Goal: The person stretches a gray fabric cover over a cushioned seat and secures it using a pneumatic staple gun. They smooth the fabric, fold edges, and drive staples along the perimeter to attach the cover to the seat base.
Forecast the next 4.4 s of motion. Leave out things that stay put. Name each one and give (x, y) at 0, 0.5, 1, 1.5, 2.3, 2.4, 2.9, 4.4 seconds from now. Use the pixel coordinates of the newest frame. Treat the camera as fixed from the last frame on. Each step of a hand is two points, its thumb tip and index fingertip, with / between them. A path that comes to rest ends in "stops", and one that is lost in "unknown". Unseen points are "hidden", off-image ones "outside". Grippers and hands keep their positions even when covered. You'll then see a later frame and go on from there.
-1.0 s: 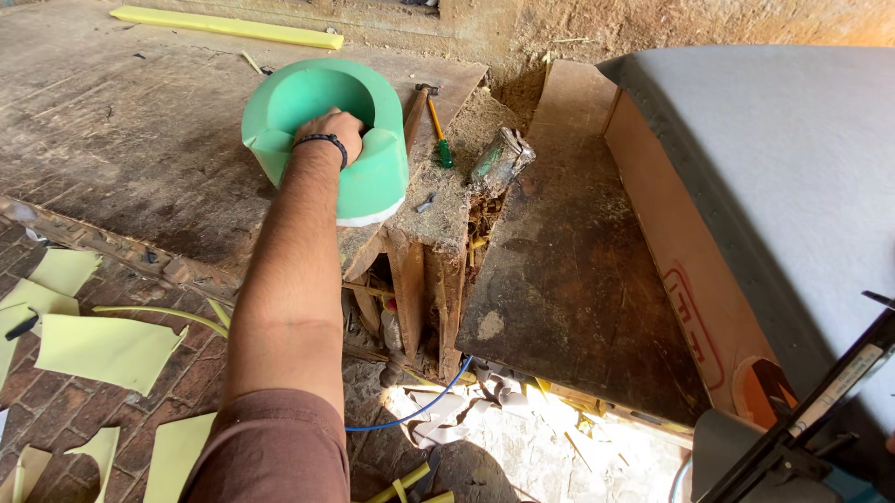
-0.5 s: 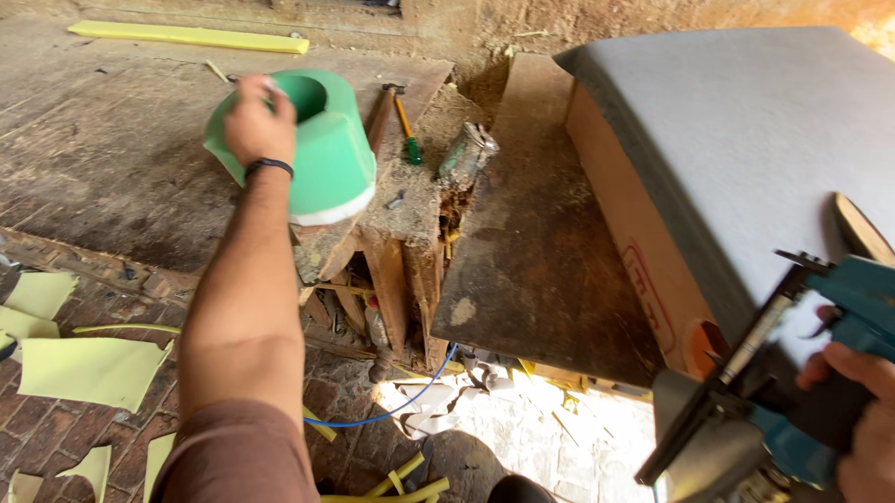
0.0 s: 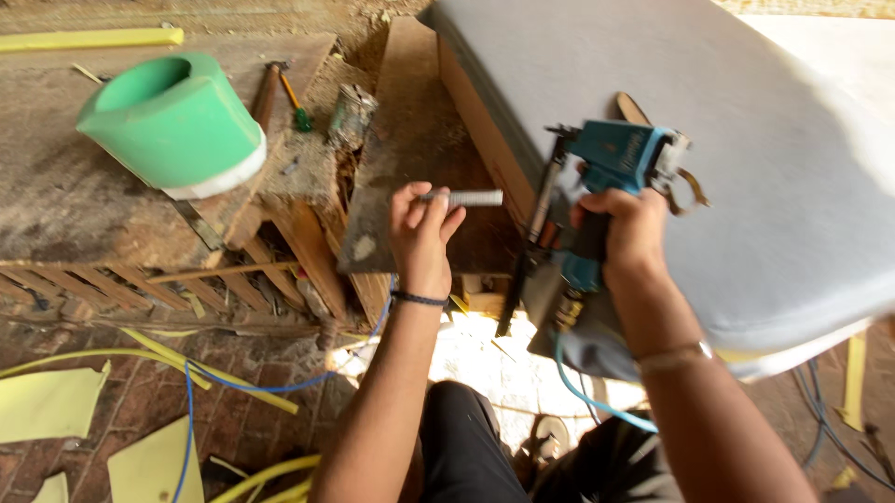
blue pneumatic staple gun: (594, 203) (629, 291) (653, 384) (674, 422) (664, 430) (668, 430) (740, 467) (594, 421)
silver strip of staples: (464, 198) (528, 242) (610, 354) hidden hidden hidden hidden hidden
gray fabric seat cover: (685, 168) (685, 168) (685, 168) (685, 168) (685, 168) (685, 168) (685, 168) (685, 246)
left hand: (437, 195)/(423, 187) (492, 267)/(478, 262) (588, 381)/(590, 354) (655, 447)/(664, 410) (597, 425)/(611, 432) (593, 418)/(612, 450) (571, 382)/(579, 362) (571, 345)/(578, 343)
right hand: (592, 197)/(582, 172) (643, 317)/(602, 251) (669, 410)/(628, 348) (678, 417)/(654, 404) (674, 437)/(634, 392) (679, 437)/(636, 389) (693, 498)/(682, 467) (594, 465)/(613, 392)

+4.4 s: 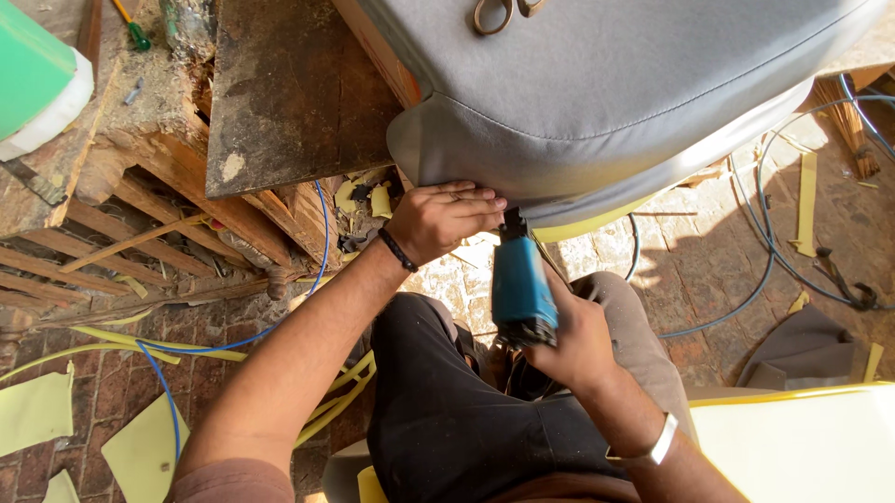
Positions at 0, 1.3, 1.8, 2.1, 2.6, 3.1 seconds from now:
blue pneumatic staple gun: (522, 286) (596, 286) (556, 266) (539, 262) (646, 264) (596, 237)
left hand: (490, 217)/(498, 214) (547, 221)/(541, 222) (516, 232)/(525, 229) (507, 238)/(513, 236) (562, 231)/(571, 204) (537, 244)/(554, 215)
right hand: (529, 329)/(535, 252) (560, 305)/(572, 291) (537, 285)/(550, 284) (532, 293)/(541, 273) (606, 276)/(614, 279) (580, 274)/(588, 251)

